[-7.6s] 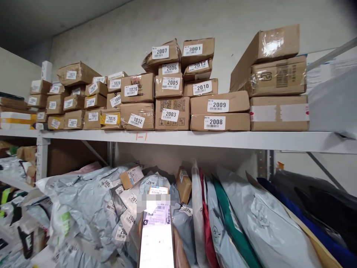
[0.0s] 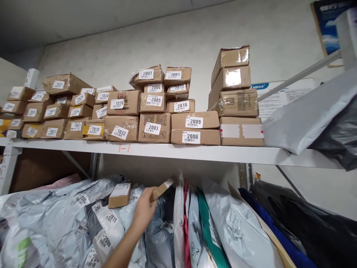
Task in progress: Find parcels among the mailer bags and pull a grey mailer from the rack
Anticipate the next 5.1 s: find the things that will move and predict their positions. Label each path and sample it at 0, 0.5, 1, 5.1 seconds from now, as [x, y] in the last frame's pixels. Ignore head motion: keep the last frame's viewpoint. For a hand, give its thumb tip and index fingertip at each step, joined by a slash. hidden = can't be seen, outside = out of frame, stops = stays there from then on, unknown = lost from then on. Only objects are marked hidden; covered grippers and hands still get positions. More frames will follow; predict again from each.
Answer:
flat brown cardboard box: [162, 190] [136, 213] [136, 213] hidden
light grey mailer bag: [310, 115] hidden hidden [343, 87]
left hand: [153, 201]/[157, 190] [116, 220]/[121, 218] [115, 223]/[119, 220] [333, 114]/[340, 92]

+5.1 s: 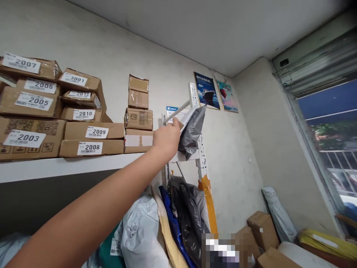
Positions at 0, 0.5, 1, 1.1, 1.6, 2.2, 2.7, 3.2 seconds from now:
flat brown cardboard box: hidden hidden hidden hidden [171, 130] [175, 146] stops
light grey mailer bag: [186, 119] [187, 122] [184, 121] [183, 121] [185, 120] [178, 127] stops
dark grey mailer bag: [192, 132] [192, 132] [192, 132] [192, 132] [193, 126] [194, 123] [195, 124] [195, 119]
left hand: [169, 133]/[175, 122] [173, 141]/[180, 128] [174, 142]/[181, 127] [173, 143]/[180, 127] [168, 140]/[167, 132] [171, 151]/[175, 145] [166, 152]/[174, 147] [169, 153]/[173, 146]

